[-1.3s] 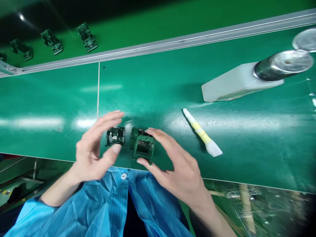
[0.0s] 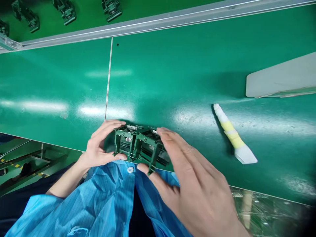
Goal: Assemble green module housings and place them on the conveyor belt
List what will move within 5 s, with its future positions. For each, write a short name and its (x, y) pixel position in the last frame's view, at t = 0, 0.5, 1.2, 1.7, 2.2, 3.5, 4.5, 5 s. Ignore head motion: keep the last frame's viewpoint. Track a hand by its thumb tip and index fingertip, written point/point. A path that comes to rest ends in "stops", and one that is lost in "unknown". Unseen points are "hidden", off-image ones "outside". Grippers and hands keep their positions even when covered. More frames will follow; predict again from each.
green module housing: (125, 142) (130, 159) (130, 147) (130, 145) (130, 145) (129, 149) (130, 142) (125, 104)
green module housing: (151, 150) (156, 153) (157, 151) (155, 150) (154, 150) (154, 154) (158, 149) (202, 109)
left hand: (126, 158)/(124, 123) (141, 176)/(139, 137) (126, 165)/(124, 131) (128, 162)/(125, 129) (128, 163)/(125, 128) (127, 166)/(126, 130) (127, 151)/(127, 126) (109, 116)/(110, 118)
right hand: (145, 162)/(154, 130) (155, 169)/(158, 132) (155, 164)/(168, 132) (155, 161)/(164, 130) (155, 162)/(165, 130) (155, 164)/(158, 132) (153, 155)/(161, 132) (196, 136)/(187, 154)

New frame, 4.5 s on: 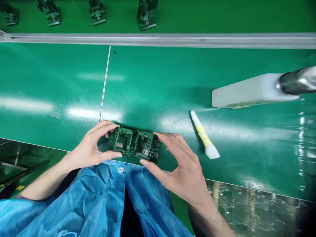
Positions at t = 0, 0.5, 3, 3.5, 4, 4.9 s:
green module housing: (122, 140) (121, 106) hidden hidden hidden hidden
green module housing: (147, 146) (182, 113) hidden hidden hidden hidden
green module housing: (147, 14) (147, 14) (147, 14) (147, 14) (147, 14) (130, 2)
left hand: (120, 149)/(120, 126) (104, 116)/(107, 118) unknown
right hand: (143, 152)/(150, 131) (177, 134)/(170, 148) unknown

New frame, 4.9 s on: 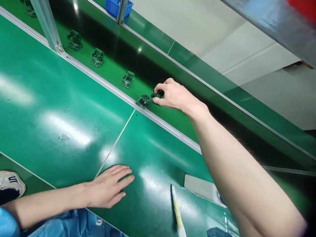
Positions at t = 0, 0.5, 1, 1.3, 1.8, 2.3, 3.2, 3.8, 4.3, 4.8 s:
green module housing: (158, 95) (147, 178) (148, 202) (139, 194) (139, 194) (143, 224) (137, 208) (129, 197) (132, 206) (134, 214)
green module housing: (144, 101) (144, 101) (118, 178) (116, 182) (131, 192) (128, 195) (128, 195) (120, 188) (117, 191) (120, 197)
left hand: (126, 190)/(134, 175) (152, 105)/(147, 94) (112, 184)/(134, 177) (110, 199)/(123, 163) (130, 196)/(147, 182) (138, 234)/(157, 206) (107, 203)/(125, 193) (118, 188)/(126, 169) (111, 208)/(122, 174) (113, 217)/(126, 179)
right hand: (154, 98)/(155, 93) (146, 181)/(148, 168) (145, 218)/(155, 196) (131, 208)/(150, 188) (137, 189)/(153, 164) (139, 234)/(162, 218) (134, 216)/(148, 200) (126, 205)/(139, 187) (129, 214)/(141, 191) (133, 228)/(145, 205)

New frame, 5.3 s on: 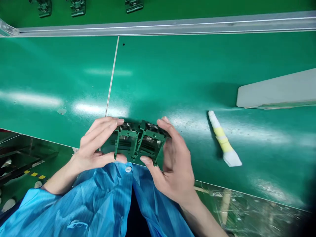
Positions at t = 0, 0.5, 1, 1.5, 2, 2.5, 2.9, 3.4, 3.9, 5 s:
green module housing: (151, 142) (151, 148) (152, 144) (152, 146) (152, 149) (152, 149) (151, 150) (150, 151) (150, 151) (141, 142)
green module housing: (126, 140) (131, 154) (129, 141) (130, 143) (130, 144) (130, 144) (129, 145) (127, 146) (126, 147) (124, 139)
left hand: (128, 160)/(120, 122) (135, 170)/(131, 136) (126, 162)/(124, 122) (128, 158)/(126, 128) (128, 166)/(126, 132) (128, 162)/(126, 130) (127, 163)/(125, 130) (126, 165)/(124, 129) (126, 169)/(124, 129) (135, 150)/(141, 129)
right hand: (145, 152)/(161, 121) (151, 160)/(158, 126) (147, 156)/(172, 128) (148, 156)/(165, 126) (147, 159)/(169, 131) (147, 159)/(168, 131) (147, 161)/(168, 133) (145, 160)/(165, 131) (144, 161)/(161, 133) (145, 162)/(155, 127)

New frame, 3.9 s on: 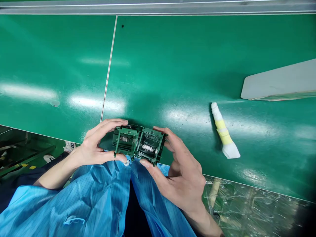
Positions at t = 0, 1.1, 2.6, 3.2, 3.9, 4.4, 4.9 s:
green module housing: (151, 145) (142, 135) (145, 128) (147, 129) stops
green module housing: (126, 141) (124, 132) (130, 133) (132, 132) stops
white and yellow cleaning swab: (224, 132) (224, 132) (168, 142) (164, 143) stops
left hand: (125, 163)/(123, 121) (135, 143)/(141, 122) (140, 132)/(144, 116) (141, 132)/(145, 117) stops
right hand: (144, 154)/(164, 125) (145, 155)/(156, 120) (181, 150)/(169, 147) (180, 152)/(164, 143) (180, 153)/(165, 141) (179, 150)/(165, 140) (176, 153)/(163, 143)

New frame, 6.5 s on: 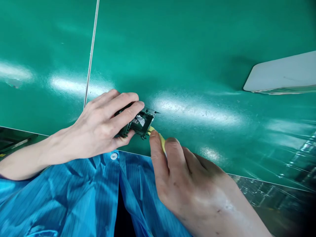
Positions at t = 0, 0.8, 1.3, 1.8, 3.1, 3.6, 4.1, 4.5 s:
green module housing: (143, 122) (145, 125) (145, 125) (146, 125) (151, 138) (153, 140) (257, 123) hidden
green module housing: (124, 126) (126, 128) (127, 128) (127, 128) (120, 129) (121, 131) (125, 115) hidden
white and yellow cleaning swab: (158, 137) (163, 144) (160, 142) hidden (247, 142) (247, 142) (247, 142) hidden
left hand: (134, 124)/(143, 107) (135, 127)/(142, 108) (135, 128)/(143, 108) (134, 130)/(145, 110) (117, 150)/(118, 108) (118, 144)/(116, 111) unknown
right hand: (169, 149)/(156, 130) (180, 167)/(170, 152) (171, 151)/(156, 139) unknown

